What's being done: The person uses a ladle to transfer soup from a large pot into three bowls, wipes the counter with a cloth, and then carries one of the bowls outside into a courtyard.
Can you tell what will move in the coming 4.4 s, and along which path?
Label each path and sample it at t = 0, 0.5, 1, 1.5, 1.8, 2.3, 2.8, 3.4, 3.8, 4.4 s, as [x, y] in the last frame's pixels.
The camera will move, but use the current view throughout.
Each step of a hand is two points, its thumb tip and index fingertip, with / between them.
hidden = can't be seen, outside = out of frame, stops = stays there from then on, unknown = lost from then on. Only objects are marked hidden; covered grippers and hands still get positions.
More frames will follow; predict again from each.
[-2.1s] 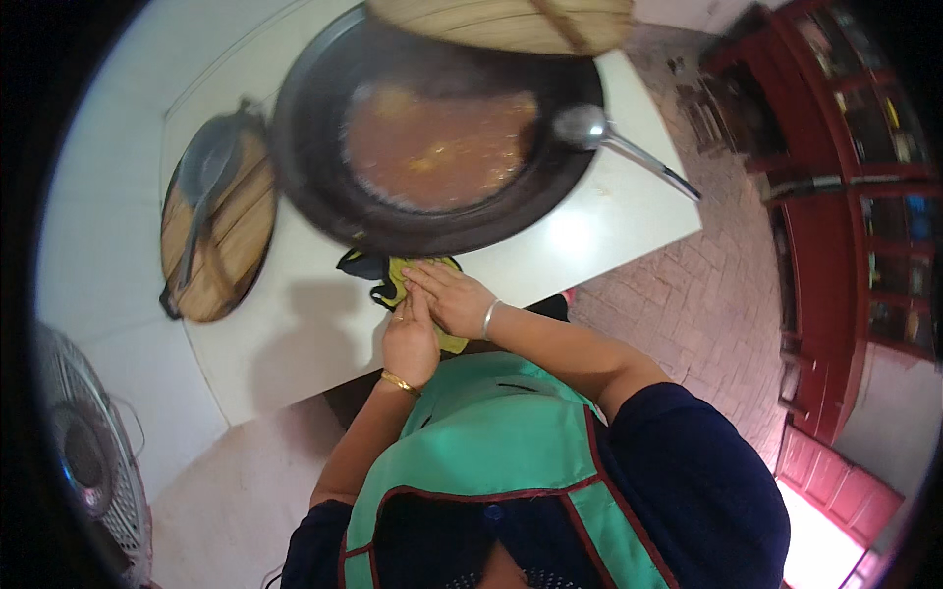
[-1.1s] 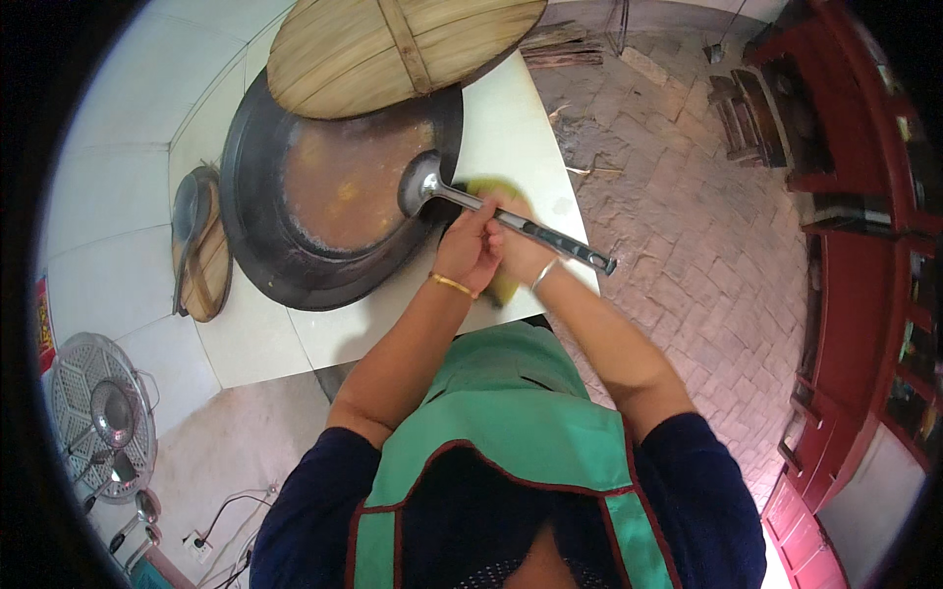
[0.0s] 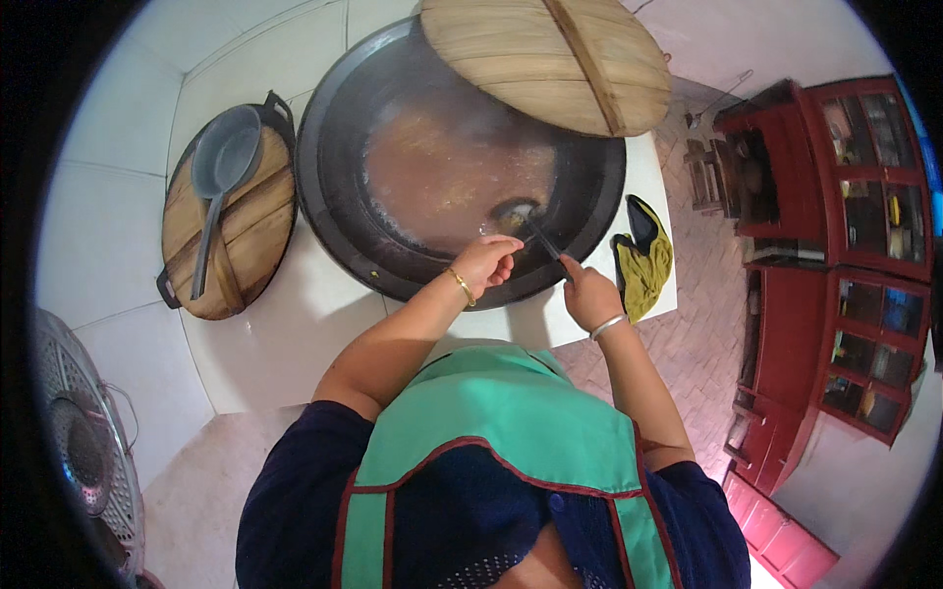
metal ladle with black grip: [542, 240] [509, 157] [486, 206] [599, 267] [601, 275] [601, 275] [601, 275] [601, 275] hidden hidden
large round wooden pot lid: [545, 56] [545, 56] [545, 56] [545, 56] [545, 56] [544, 55] [457, 135] [595, 210] hidden hidden
left hand: [517, 243]/[522, 249] [447, 215]/[456, 214] [474, 222]/[483, 223] [601, 283]/[597, 288] [591, 216]/[590, 220] [524, 117]/[528, 117] [488, 160]/[478, 149] [719, 324]/[716, 312] [730, 484]/[723, 485] [642, 572]/[633, 572]
right hand: [570, 282]/[566, 258] [505, 166]/[507, 144] [523, 252]/[519, 222] [631, 326]/[643, 314] [639, 253]/[650, 240] [583, 85]/[594, 82] [508, 175]/[515, 152] [719, 343]/[718, 321] [720, 488]/[727, 479] [622, 577]/[623, 577]

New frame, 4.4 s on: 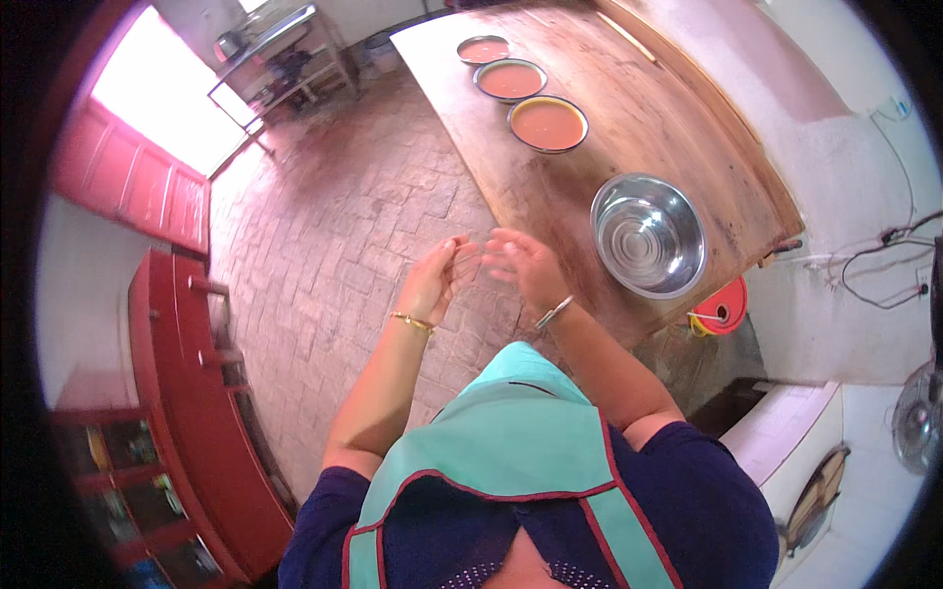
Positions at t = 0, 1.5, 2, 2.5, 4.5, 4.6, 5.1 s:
yellow enamel soup bowl with blue rim: [547, 124] [466, 95] [266, 108] [184, 129] [187, 74] [190, 70] [203, 54]
left hand: [451, 244]/[466, 239] [426, 113]/[434, 107] [247, 132]/[254, 126] [176, 155]/[178, 153] [184, 83]/[188, 80] [187, 77]/[191, 75] [199, 62]/[203, 59]
right hand: [509, 245]/[494, 234] [527, 100]/[525, 97] [314, 88]/[315, 88] [209, 105]/[208, 107] [199, 67]/[201, 66] [202, 63]/[204, 62] [214, 48]/[216, 47]

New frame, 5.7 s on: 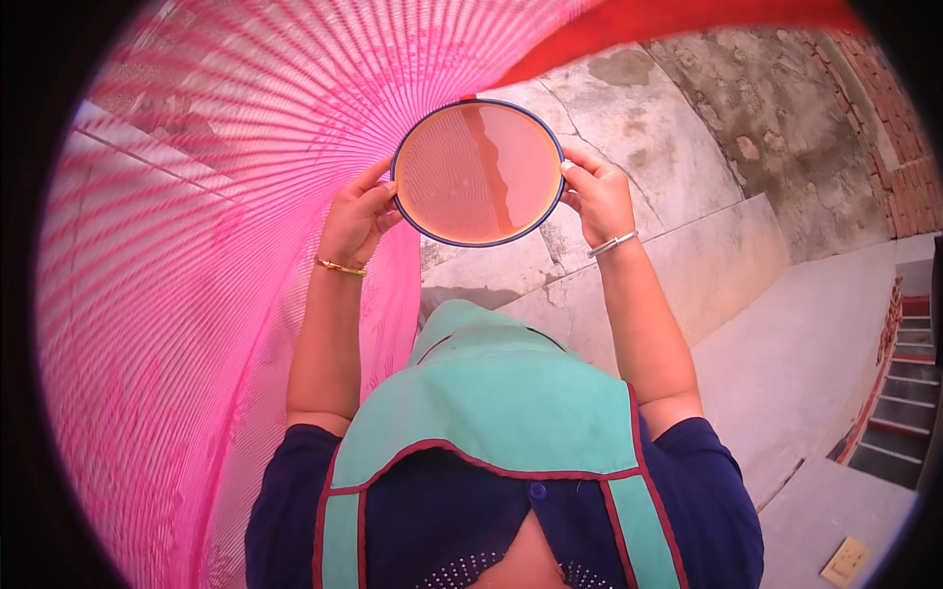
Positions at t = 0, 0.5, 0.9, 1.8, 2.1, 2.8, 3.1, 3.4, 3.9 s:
yellow enamel soup bowl with blue rim: [477, 172] [439, 47] [399, 20] outside outside [231, 11] [210, 28] [185, 49] [155, 80]
left hand: [389, 180]/[396, 156] [386, 60]/[389, 53] [363, 31]/[363, 29] outside outside [223, 20]/[220, 23] [203, 36]/[201, 40] [179, 57]/[177, 60] [150, 87]/[149, 90]
right hand: [564, 159]/[552, 146] [493, 33]/[486, 31] [435, 4]/[431, 5] outside outside [238, 1]/[237, 3] [215, 18]/[214, 21] [190, 40]/[189, 42] [158, 71]/[158, 74]

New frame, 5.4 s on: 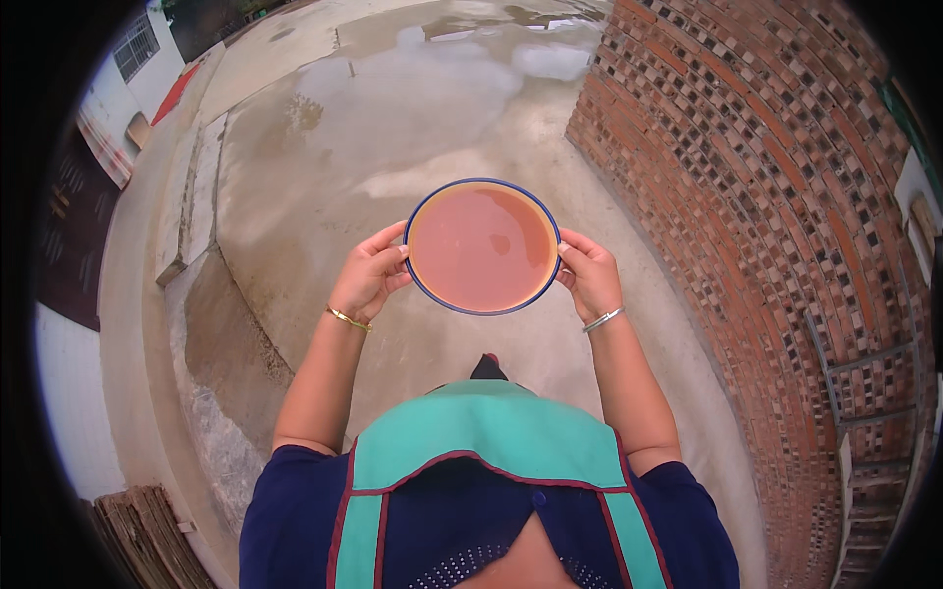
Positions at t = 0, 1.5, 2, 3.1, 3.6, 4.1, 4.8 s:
yellow enamel soup bowl with blue rim: [482, 246] outside outside outside outside outside outside
left hand: [403, 251]/[410, 229] outside outside outside outside outside outside
right hand: [562, 248]/[552, 236] outside outside outside outside outside outside

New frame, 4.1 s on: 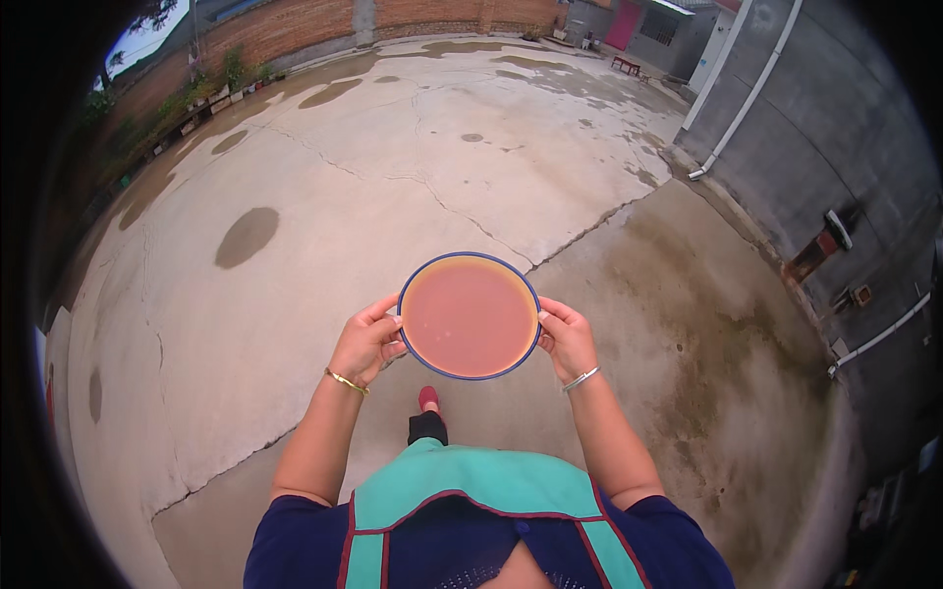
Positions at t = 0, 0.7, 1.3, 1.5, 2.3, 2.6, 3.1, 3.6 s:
yellow enamel soup bowl with blue rim: [469, 315] [519, 107] [546, 73] [551, 66] [567, 50] [572, 46] [579, 43] [584, 41]
left hand: [398, 317]/[402, 295] [492, 98]/[493, 98] [528, 66]/[531, 67] [535, 60]/[537, 61] [557, 46]/[558, 46] [563, 43]/[564, 43] [571, 40]/[572, 41] [577, 38]/[577, 39]
right hand: [541, 312]/[532, 300] [552, 112]/[549, 112] [567, 78]/[566, 79] [569, 70]/[568, 70] [579, 53]/[578, 54] [583, 49]/[582, 49] [589, 46]/[588, 47] [593, 43]/[592, 43]

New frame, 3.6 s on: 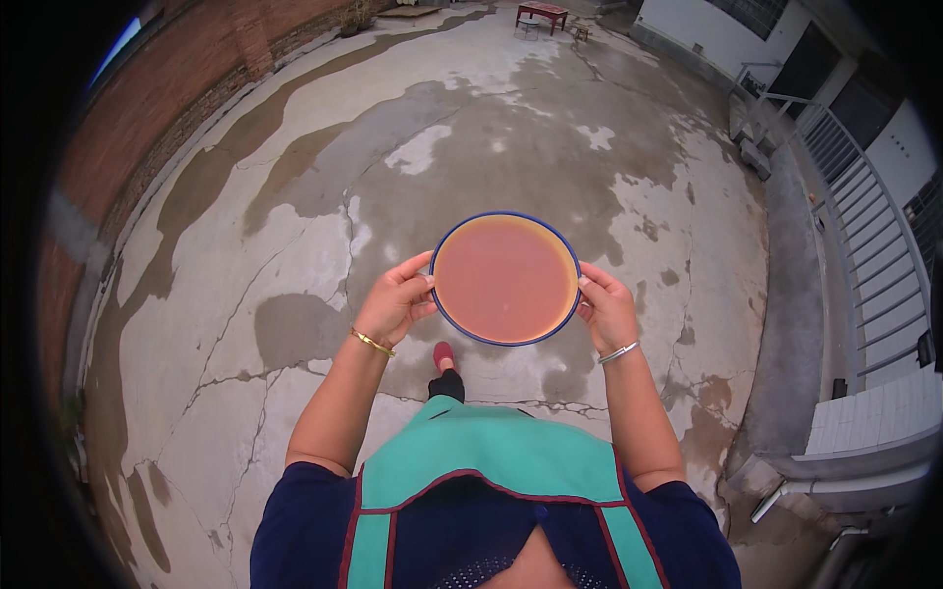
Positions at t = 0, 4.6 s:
yellow enamel soup bowl with blue rim: [505, 278] [556, 11]
left hand: [430, 279]/[437, 256] [548, 9]/[548, 10]
right hand: [583, 280]/[575, 267] [563, 12]/[563, 13]

